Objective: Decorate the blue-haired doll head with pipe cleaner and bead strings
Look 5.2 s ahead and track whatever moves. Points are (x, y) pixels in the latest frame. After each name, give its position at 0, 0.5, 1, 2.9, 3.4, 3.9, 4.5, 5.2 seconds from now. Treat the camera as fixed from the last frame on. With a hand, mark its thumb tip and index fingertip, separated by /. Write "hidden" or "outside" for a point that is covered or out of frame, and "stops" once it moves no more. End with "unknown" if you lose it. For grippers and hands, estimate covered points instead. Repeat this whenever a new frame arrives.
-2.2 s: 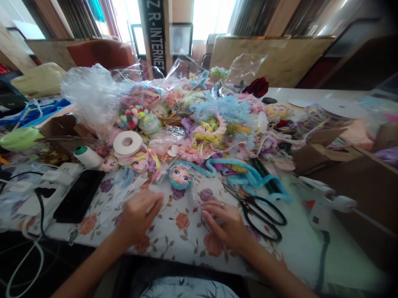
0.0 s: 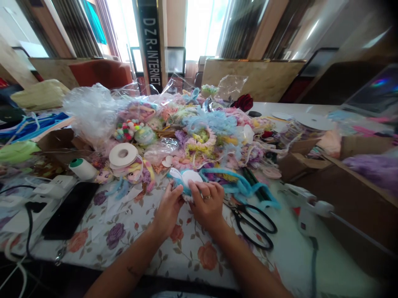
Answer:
blue-haired doll head: (188, 182) (183, 187) (183, 176) stops
pair of small white pom-poms: hidden hidden hidden hidden hidden (142, 142) (164, 169) (184, 194)
left hand: (181, 184)/(182, 181) (182, 196)/(178, 173) unknown
right hand: (192, 192)/(186, 180) (184, 192)/(186, 187) (186, 180)/(193, 173) (186, 191)/(183, 182) (186, 191)/(182, 180) (187, 193)/(183, 183) (202, 188)/(199, 181) (203, 186)/(200, 179)

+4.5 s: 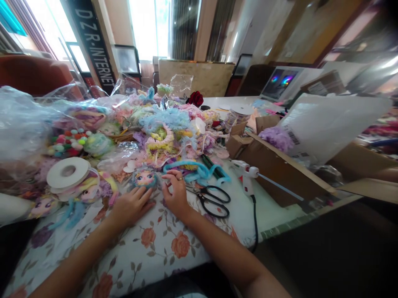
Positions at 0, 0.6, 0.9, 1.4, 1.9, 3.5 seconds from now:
pair of small white pom-poms: (119, 178) (148, 196) stops
left hand: (152, 202)/(154, 191) (127, 180)/(129, 174) (137, 188)/(141, 183) (142, 195)/(146, 193) (143, 191)/(145, 190) (143, 192)/(142, 184)
right hand: (165, 183)/(161, 178) (166, 182)/(162, 176) (176, 167)/(172, 163) (211, 134)/(212, 130) (195, 130)/(196, 120) unknown

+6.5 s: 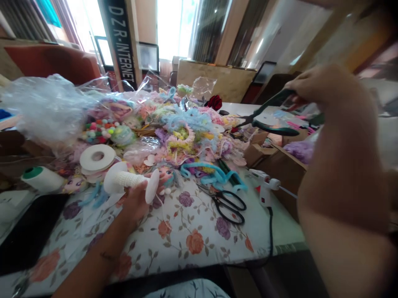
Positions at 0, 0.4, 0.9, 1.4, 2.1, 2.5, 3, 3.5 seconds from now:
white spool of pearl bead string: (131, 180) (104, 177) (132, 176) (137, 175) (179, 167) (176, 168) (165, 167) (140, 176)
green-handled long-nose pliers: (264, 118) (202, 198) (207, 207) (216, 204) (212, 202) (212, 198) (209, 195) (203, 194)
left hand: (148, 180)/(155, 171) (117, 173)/(134, 161) (143, 178)/(151, 173) (147, 181)/(154, 175) (188, 170)/(190, 172) (182, 170)/(184, 172) (168, 165)/(175, 164) (150, 181)/(155, 181)
right hand: (299, 75)/(284, 95) (226, 176)/(222, 176) (234, 206)/(231, 205) (245, 210)/(243, 211) (222, 218)/(226, 221) (221, 209)/(221, 209) (219, 205)/(221, 200) (175, 197)/(174, 203)

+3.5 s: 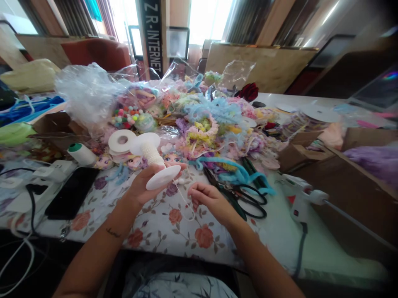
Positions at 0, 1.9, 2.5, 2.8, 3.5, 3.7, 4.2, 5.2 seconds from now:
white spool of pearl bead string: (154, 158) (119, 156) (105, 133) (151, 100) (160, 126) stops
left hand: (165, 168)/(170, 169) (117, 147)/(110, 146) (114, 126)/(104, 121) (161, 109)/(155, 97) (174, 133)/(172, 135) (193, 216)/(185, 219) (191, 239)/(189, 241) (148, 154)/(152, 153)
right hand: (189, 188)/(187, 194) (226, 193)/(222, 206) (259, 189)/(250, 205) (206, 218)/(197, 232) (191, 191)/(181, 191) (193, 179)/(184, 174) (175, 200)/(164, 194) (215, 202)/(231, 193)

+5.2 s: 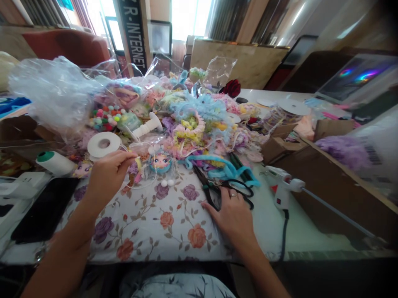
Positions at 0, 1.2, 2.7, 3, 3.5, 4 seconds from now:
green-handled long-nose pliers: (210, 188) (227, 191) (187, 185) (184, 187) (185, 185) (184, 182)
left hand: (133, 159)/(137, 157) (162, 167)/(162, 171) (153, 160)/(156, 162) (158, 163)/(159, 163) (158, 167)/(160, 165) (157, 168)/(161, 166)
right hand: (206, 201)/(221, 190) (234, 213)/(221, 198) (192, 194)/(187, 195) (190, 196)/(192, 204) (190, 197)/(185, 186) (197, 191)/(190, 175)

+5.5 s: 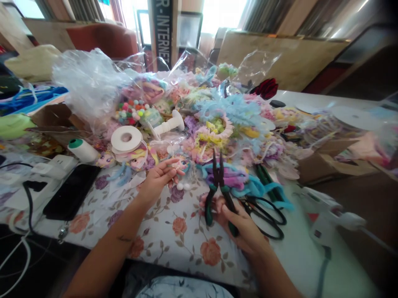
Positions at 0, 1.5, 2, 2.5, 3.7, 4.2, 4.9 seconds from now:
green-handled long-nose pliers: (219, 188) (200, 199) (202, 199) (204, 198) (202, 199) (204, 197) (207, 201)
left hand: (180, 169)/(181, 162) (174, 171)/(176, 169) (176, 169)/(176, 167) (178, 170)/(179, 169) (177, 169)/(178, 170) (177, 172)/(178, 175) (180, 174)/(181, 179)
right hand: (221, 203)/(219, 212) (201, 211)/(198, 212) (203, 211)/(202, 207) (203, 210)/(208, 218) (202, 210)/(205, 220) (204, 209)/(200, 205) (208, 212)/(205, 210)

